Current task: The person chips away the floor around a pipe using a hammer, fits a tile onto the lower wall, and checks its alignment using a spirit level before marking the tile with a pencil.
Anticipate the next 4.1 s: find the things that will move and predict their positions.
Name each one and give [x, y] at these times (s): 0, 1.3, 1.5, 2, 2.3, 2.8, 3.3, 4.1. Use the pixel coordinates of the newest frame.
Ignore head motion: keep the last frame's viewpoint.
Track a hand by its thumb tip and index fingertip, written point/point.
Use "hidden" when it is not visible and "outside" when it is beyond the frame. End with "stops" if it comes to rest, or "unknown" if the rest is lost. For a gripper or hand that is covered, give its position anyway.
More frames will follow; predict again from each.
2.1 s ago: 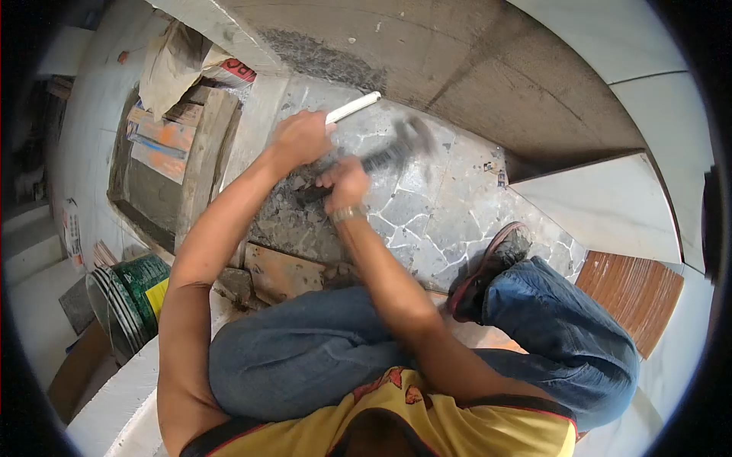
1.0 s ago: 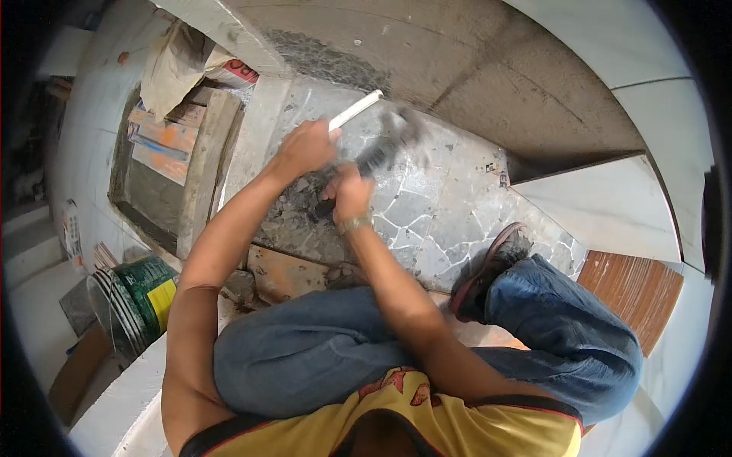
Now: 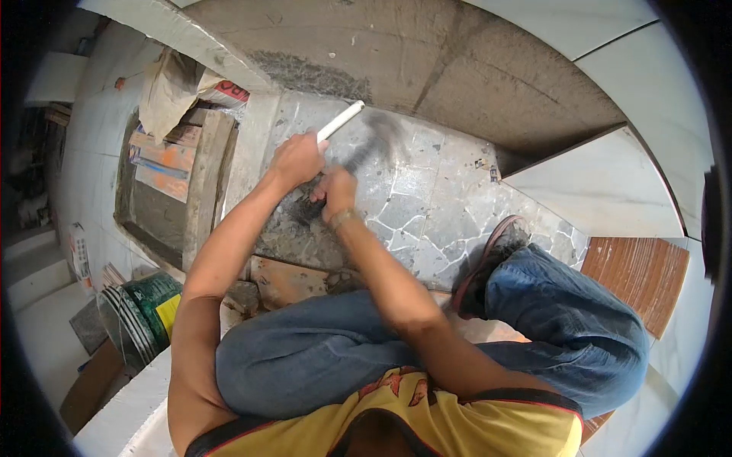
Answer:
claw hammer with black wrapped handle: [357, 159] [374, 169] [353, 149] [373, 166] [382, 171] [370, 165] [356, 158] [344, 149]
white pipe-like chisel: [336, 123] [329, 123] [329, 123] [331, 123] [329, 126] [325, 125] [322, 123] [317, 127]
right hand: [335, 164]/[331, 178] [336, 169]/[333, 183] [328, 165]/[329, 176] [336, 176]/[337, 191] [351, 176]/[353, 191] [334, 170]/[334, 184] [328, 165]/[326, 177] [326, 166]/[328, 180]

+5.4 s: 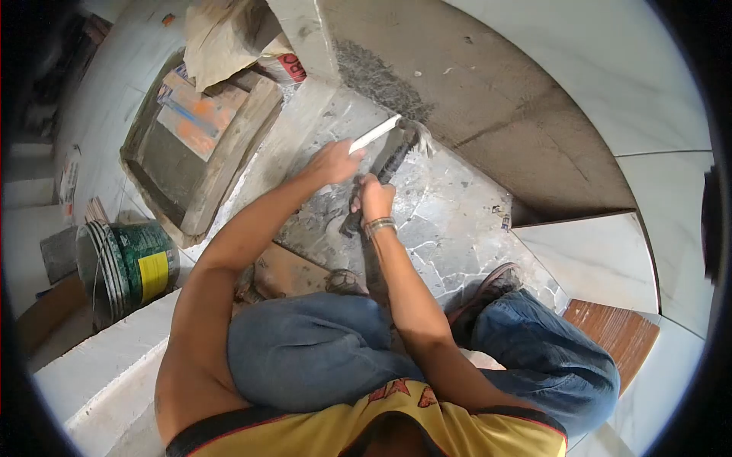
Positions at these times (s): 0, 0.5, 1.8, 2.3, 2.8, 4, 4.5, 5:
claw hammer with black wrapped handle: [388, 168] [408, 181] [392, 167] [408, 182] [406, 190] [392, 165] [403, 187] [385, 162]
left hand: [362, 152]/[352, 151] [363, 150]/[351, 147] [367, 150]/[354, 149] [365, 149]/[351, 146] [358, 149]/[343, 146] [356, 140]/[340, 139] stops
right hand: [365, 174]/[361, 186] [376, 183]/[372, 195] [369, 170]/[366, 182] [375, 175]/[373, 186] [377, 195]/[380, 209] [365, 164]/[365, 178] [367, 168]/[363, 179] [360, 162]/[362, 175]

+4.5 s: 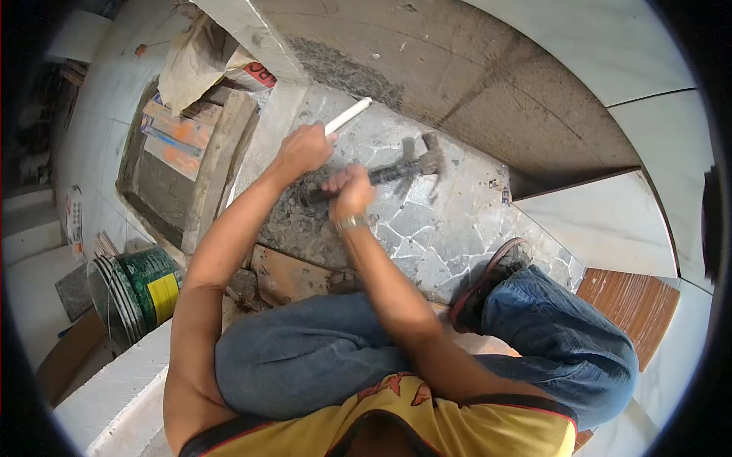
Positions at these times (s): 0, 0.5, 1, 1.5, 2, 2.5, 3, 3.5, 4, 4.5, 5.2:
claw hammer with black wrapped handle: [385, 175] [364, 153] [385, 170] [381, 174] [393, 178] [359, 150] [366, 173] [385, 168] [348, 152] [393, 175] [375, 170]
white pipe-like chisel: [343, 119] [344, 117] [340, 117] [335, 119] [336, 118] [339, 116] [321, 122] [330, 118] [334, 117] [348, 124] [329, 116]
left hand: [334, 135]/[318, 137] [337, 135]/[321, 137] [332, 136]/[317, 138] [326, 136]/[311, 135] [328, 135]/[314, 136] [332, 134]/[316, 136] [317, 138]/[303, 141] [323, 135]/[308, 136] [328, 136]/[312, 136] [332, 142]/[318, 142] [319, 132]/[309, 131]
right hand: [346, 161]/[343, 174] [339, 156]/[343, 169] [350, 162]/[351, 176] [351, 176]/[353, 192] [352, 165]/[350, 176] [335, 157]/[336, 167] [340, 179]/[345, 192] [349, 163]/[350, 180] [324, 155]/[326, 166] [362, 185]/[370, 200] [343, 177]/[350, 191]

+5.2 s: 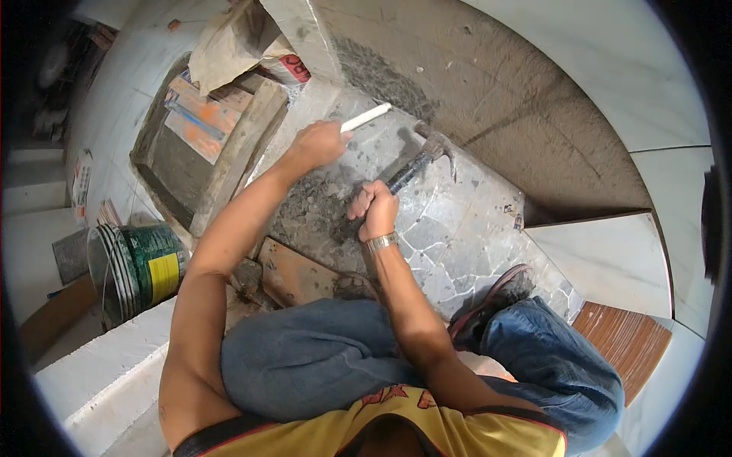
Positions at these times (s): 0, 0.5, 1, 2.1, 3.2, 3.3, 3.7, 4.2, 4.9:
claw hammer with black wrapped handle: [400, 181] [392, 174] [406, 195] [409, 190] [401, 175] [393, 172] [394, 180] [366, 156] [394, 174]
white pipe-like chisel: [360, 120] [365, 120] [353, 117] [343, 117] [344, 109] [348, 107] [352, 114] [356, 114] [348, 113]
left hand: [349, 135]/[337, 132] [358, 136]/[341, 135] [340, 130]/[331, 127] [330, 128]/[319, 126] [335, 120]/[319, 121] [341, 121]/[323, 124] [340, 126]/[327, 127] stops
right hand: [368, 183]/[373, 198] [365, 163]/[362, 175] [383, 217]/[387, 230] [389, 209]/[392, 221] [375, 196]/[384, 211] [361, 193]/[370, 208] [360, 183]/[365, 201] [341, 154]/[344, 168] [365, 172]/[366, 187]

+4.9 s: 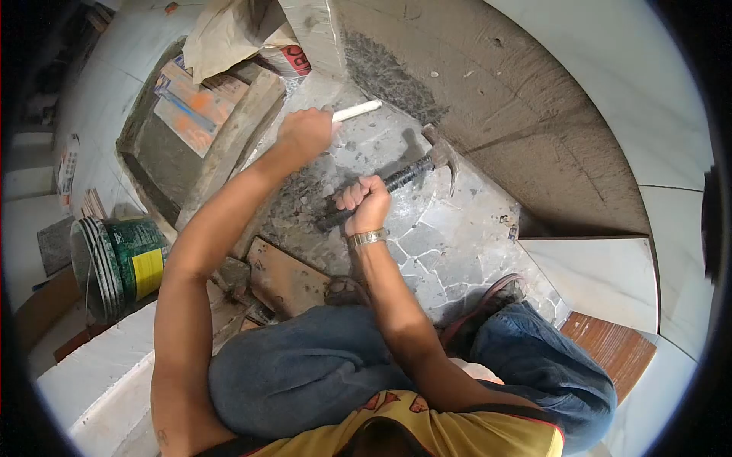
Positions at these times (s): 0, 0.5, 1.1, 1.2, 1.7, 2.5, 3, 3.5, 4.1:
claw hammer with black wrapped handle: [396, 181] [380, 171] [379, 159] [359, 153] [365, 159] [386, 196] [369, 180] [357, 125] [348, 123]
white pipe-like chisel: [350, 112] [337, 102] [341, 106] [344, 106] [352, 109] [350, 112] [337, 109] [349, 100] [349, 99]
left hand: [341, 126]/[324, 122] [326, 119]/[311, 116] [329, 117]/[312, 116] [334, 116]/[317, 116] [344, 121]/[324, 120] [336, 123]/[320, 122] [347, 131]/[361, 139] [381, 119]/[378, 128] [384, 120]/[378, 128]
right hand: [365, 176]/[366, 192] [339, 164]/[340, 183] [341, 151]/[334, 164] [332, 147]/[330, 160] [341, 157]/[342, 170] [360, 210]/[372, 224] [364, 200]/[389, 206] [351, 138]/[378, 125] [339, 136]/[378, 128]

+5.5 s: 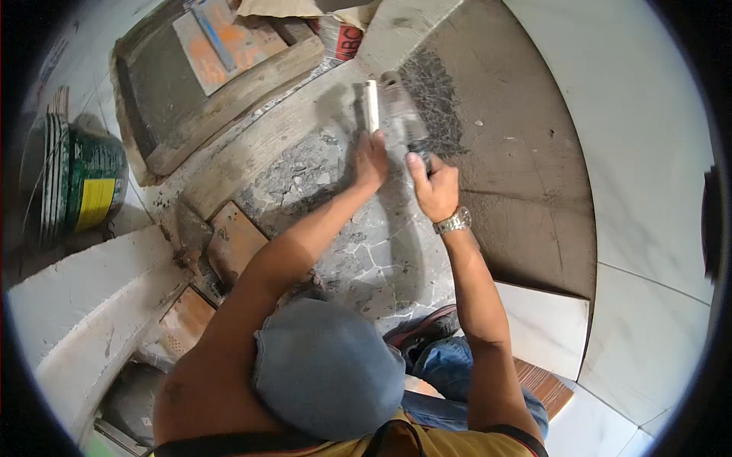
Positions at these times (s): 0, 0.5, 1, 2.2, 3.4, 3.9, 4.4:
claw hammer with black wrapped handle: [417, 143] [407, 131] [385, 192] [461, 285] [443, 381] hidden hidden
white pipe-like chisel: [372, 117] [381, 97] [378, 121] [385, 136] [411, 275] [439, 291] hidden
left hand: [384, 135]/[379, 138] [392, 134]/[389, 133] [381, 128]/[381, 146] [392, 148]/[393, 164] [403, 288]/[398, 279] [421, 310]/[424, 290] [312, 176]/[312, 171]
right hand: [407, 157]/[419, 172] [399, 141]/[420, 155] [380, 204]/[403, 217] [466, 312]/[485, 306] [446, 383]/[446, 386] [472, 324]/[473, 317] [466, 315]/[467, 311]

